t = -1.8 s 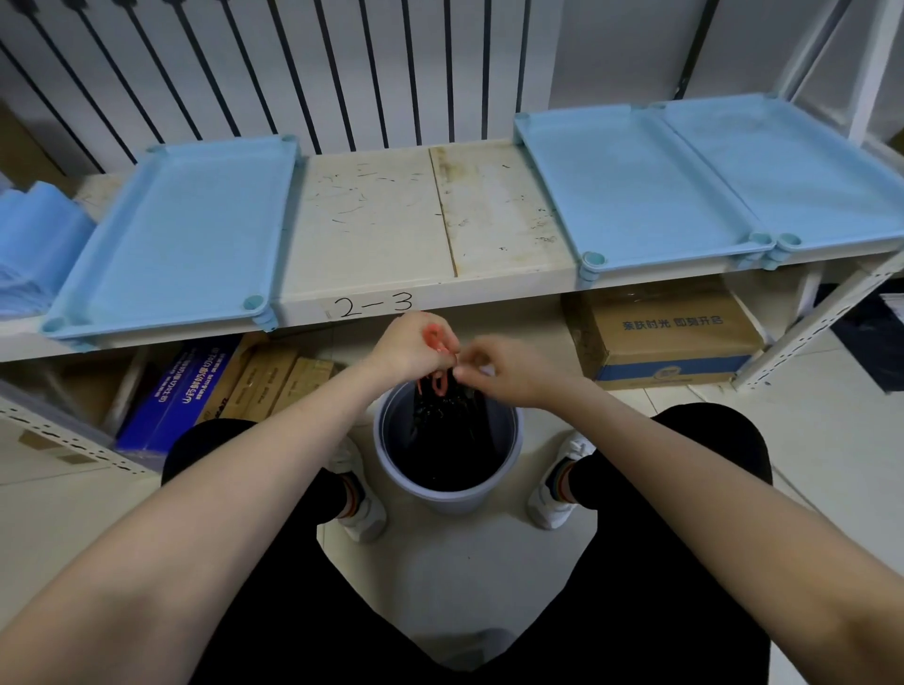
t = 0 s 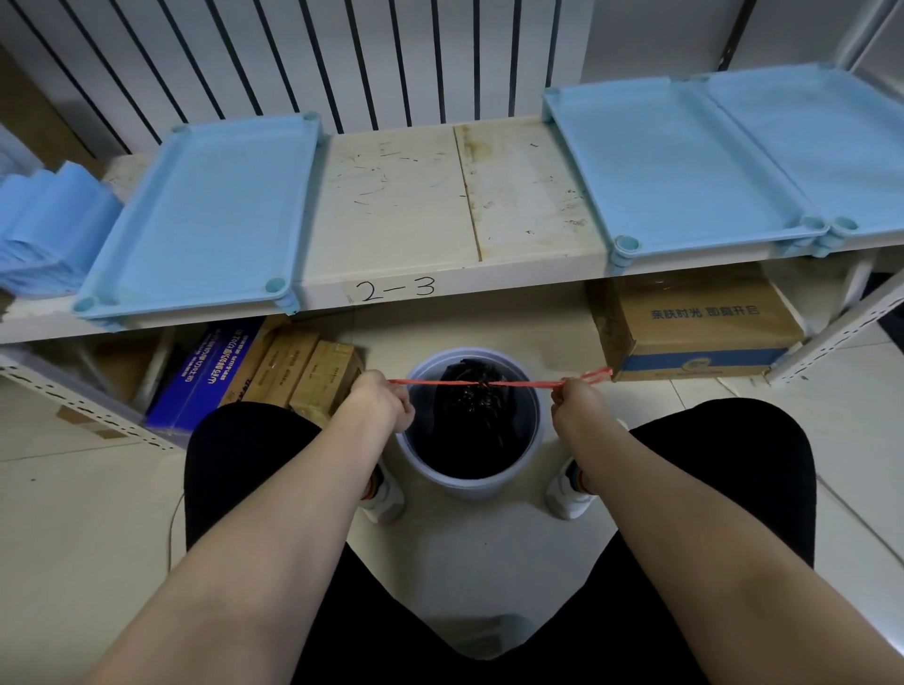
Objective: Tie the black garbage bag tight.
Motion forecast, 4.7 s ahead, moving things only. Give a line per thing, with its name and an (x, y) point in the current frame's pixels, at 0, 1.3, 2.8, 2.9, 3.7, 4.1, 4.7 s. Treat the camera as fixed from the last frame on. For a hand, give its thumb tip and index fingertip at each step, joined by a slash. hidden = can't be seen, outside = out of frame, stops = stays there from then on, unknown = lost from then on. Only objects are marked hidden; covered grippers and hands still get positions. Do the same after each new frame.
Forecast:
left hand: (378, 383)/(385, 383) (485, 379)/(475, 364) (465, 370)/(467, 374) (464, 366)/(468, 367) (441, 368)/(418, 365) (465, 411)/(477, 404) (431, 381)/(453, 382)

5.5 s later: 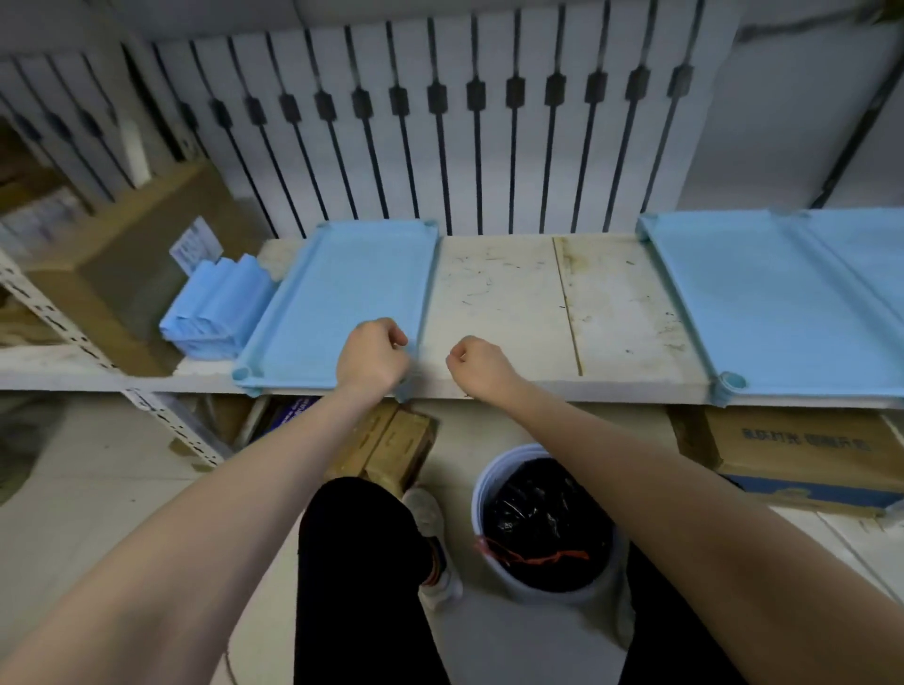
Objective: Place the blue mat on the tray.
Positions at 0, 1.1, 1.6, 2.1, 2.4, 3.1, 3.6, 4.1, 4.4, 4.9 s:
light blue plastic tray: (350, 297) (482, 301) (510, 324) stops
clear plastic box of folded blue mats: (219, 308) (219, 308) (219, 308) (219, 308) (221, 306) (332, 297) (360, 305) (351, 305) stops
blue mat with white pad: hidden hidden hidden hidden hidden hidden (375, 279) (418, 232) (509, 255) (548, 290)
left hand: (385, 354)/(403, 344) (392, 343)/(380, 332) (420, 357)/(417, 348) (334, 329)/(320, 312) (254, 343)/(227, 322) (333, 328)/(339, 319) (360, 312)/(348, 295) (383, 247)/(384, 238) (462, 258)/(464, 250) (566, 302)/(554, 283)
right hand: (450, 355)/(453, 361) (570, 344)/(584, 348) (601, 374)/(623, 368) (500, 338)/(494, 326) (437, 332)/(430, 329) (438, 323)/(422, 327) (453, 328)/(437, 331) (488, 322)/(473, 314) (528, 273)/(518, 277) (567, 291)/(557, 284)

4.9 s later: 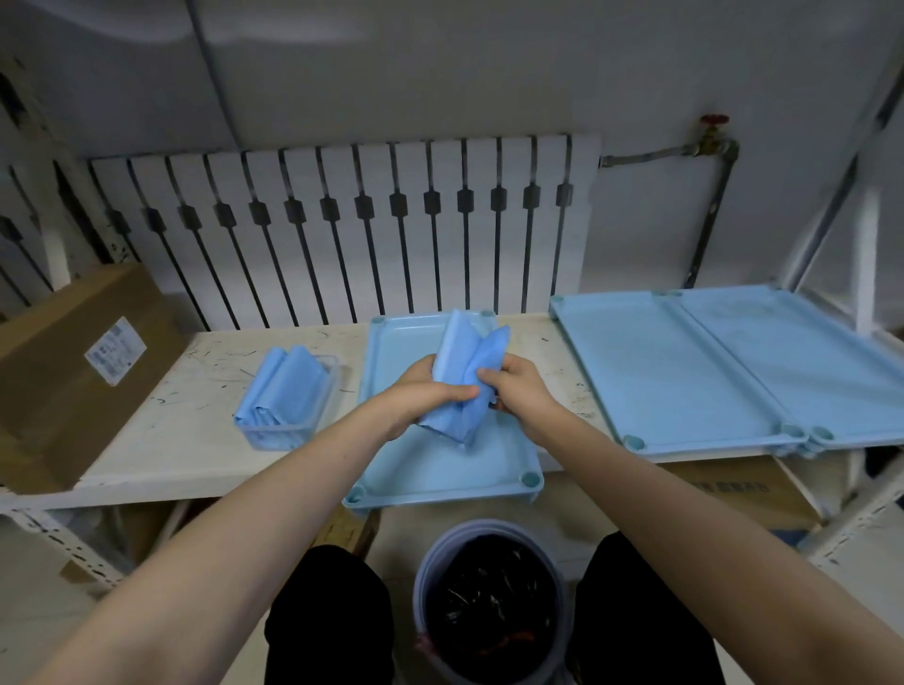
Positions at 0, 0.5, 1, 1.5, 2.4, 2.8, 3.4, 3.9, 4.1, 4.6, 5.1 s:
blue mat with white pad: (465, 376) (469, 437) (461, 395) (457, 414) (446, 398) (473, 402) (474, 405) (459, 399) (439, 404) (404, 404) (434, 410)
left hand: (478, 388)/(470, 370) (382, 404)/(374, 391) (461, 435)/(442, 389) (367, 385)/(374, 386) (386, 310)/(392, 309) (466, 326)/(443, 286) (479, 464)/(464, 444) (350, 378)/(346, 371) (314, 406)/(301, 384) (463, 428)/(457, 415) (476, 404)/(462, 423)
right hand: (482, 376)/(474, 369) (519, 408)/(525, 384) (483, 366)/(459, 361) (566, 377)/(537, 367) (519, 381)/(520, 394) (527, 382)/(533, 390) (540, 420)/(520, 399) (512, 466)/(512, 440) (517, 462)/(517, 450) (479, 401)/(489, 403) (490, 409)/(501, 410)

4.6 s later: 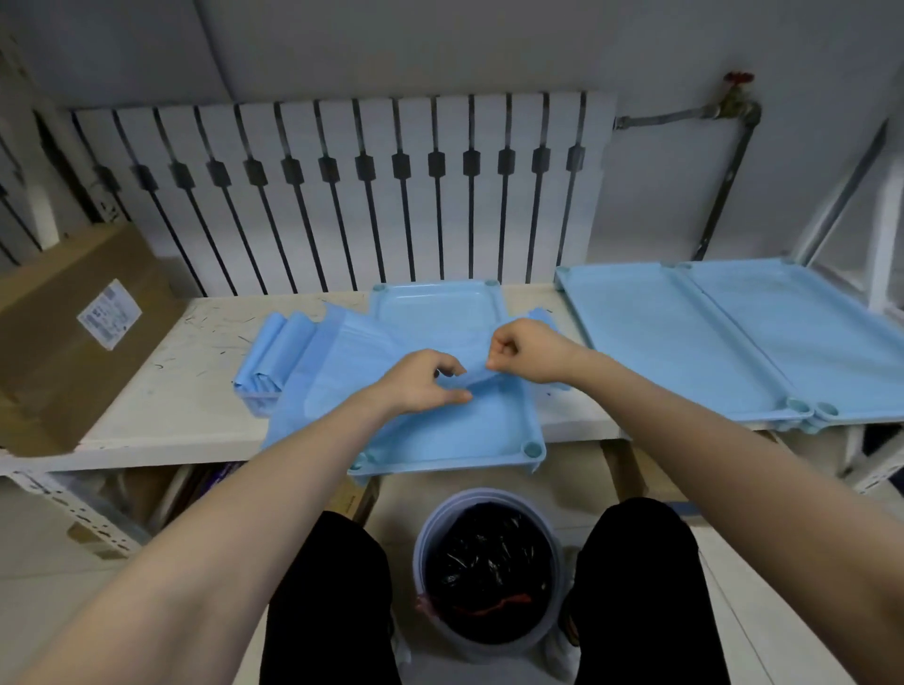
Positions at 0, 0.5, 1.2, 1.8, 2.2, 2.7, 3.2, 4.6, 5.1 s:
blue mat with white pad: (410, 370) (440, 376) (441, 369) (439, 356) (464, 268) (484, 319) (474, 374) (444, 353) (546, 257)
left hand: (469, 395)/(463, 382) (483, 370)/(468, 390) (430, 336)/(458, 338) (420, 271)/(432, 276) (526, 252)/(568, 200) (547, 362)/(531, 312) (502, 413)/(505, 399) (365, 216)/(360, 214) (407, 200)/(424, 178)
right hand: (486, 368)/(497, 370) (497, 376)/(509, 377) (517, 348)/(507, 342) (530, 278)/(540, 288) (590, 252)/(570, 248) (652, 293)/(649, 289) (647, 333)/(622, 320) (550, 395)/(553, 400) (673, 192)/(666, 179)

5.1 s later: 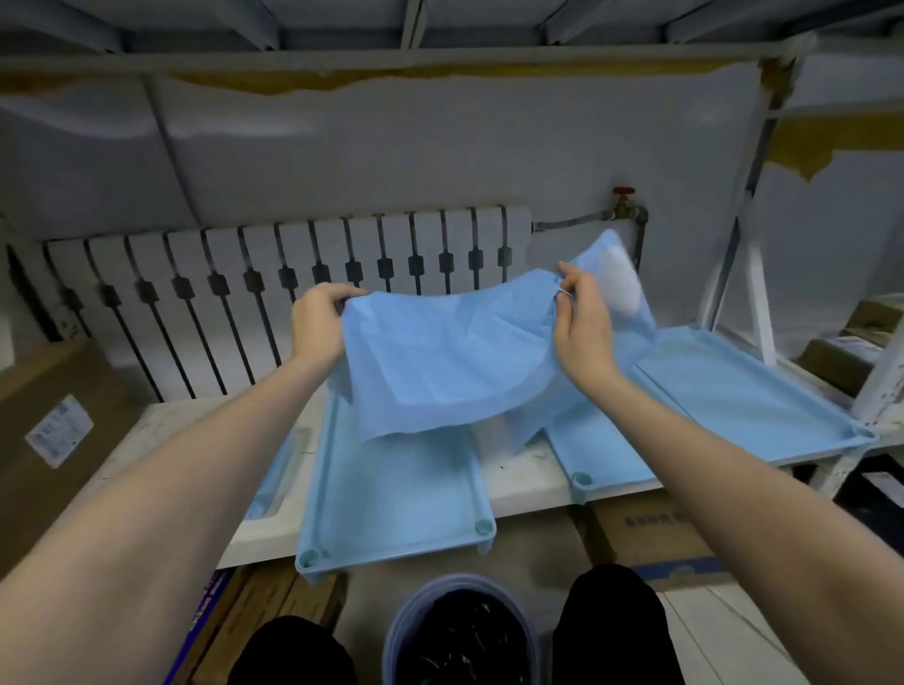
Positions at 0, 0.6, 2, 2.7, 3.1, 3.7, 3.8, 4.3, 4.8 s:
blue mat with white pad: (473, 350) (501, 453) (479, 475) (437, 479) (423, 478) (424, 492) (423, 489) (430, 486) (421, 524)
left hand: (352, 312)/(366, 294) (352, 446)/(351, 453) (427, 468)/(429, 462) (384, 394)/(419, 426) (382, 479)/(376, 477) (343, 507)/(344, 505) (347, 504)/(344, 502) (362, 485)/(355, 484) (331, 511)/(331, 499)
right hand: (563, 295)/(558, 285) (578, 474)/(577, 486) (622, 459)/(628, 443) (453, 474)/(423, 432) (435, 547)/(406, 520) (468, 496)/(454, 510) (477, 477)/(462, 476) (498, 464)/(506, 467) (488, 495)/(492, 482)

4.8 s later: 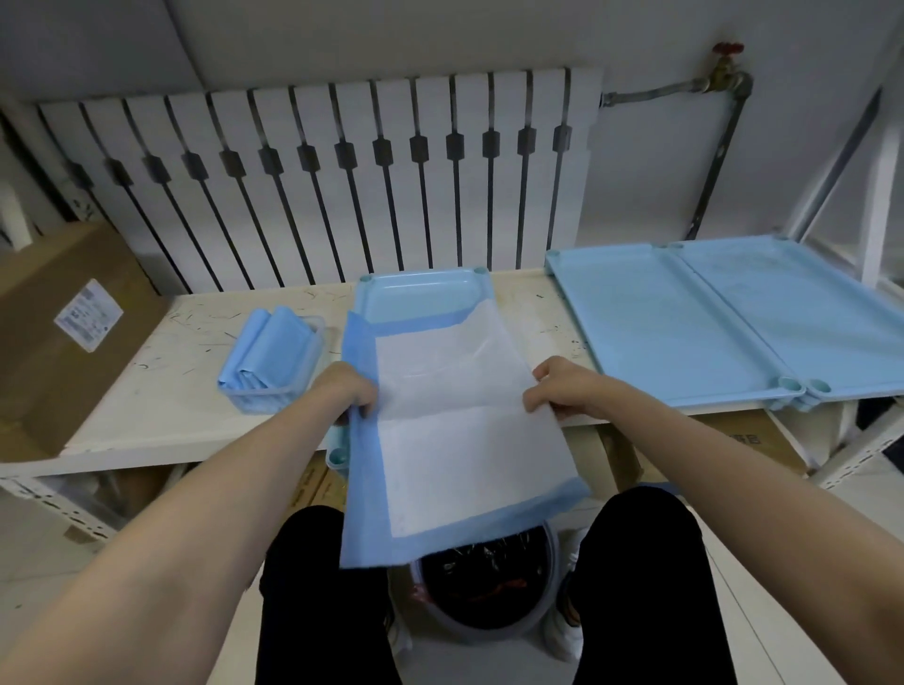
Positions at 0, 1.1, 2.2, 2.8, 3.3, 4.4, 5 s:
blue mat with white pad: (452, 431) (449, 418) (445, 419) (445, 418) (444, 419) (444, 420) (433, 395)
left hand: (359, 412)/(359, 400) (407, 336)/(396, 324) (428, 292)/(429, 304) (436, 298)/(446, 304) (430, 293)/(440, 298) (429, 293)/(431, 297) (382, 255)/(385, 245)
right hand: (525, 408)/(530, 395) (535, 375)/(535, 359) (447, 257)/(450, 245) (435, 266)/(440, 261) (433, 259)/(437, 260) (418, 270)/(425, 258) (500, 308)/(519, 278)

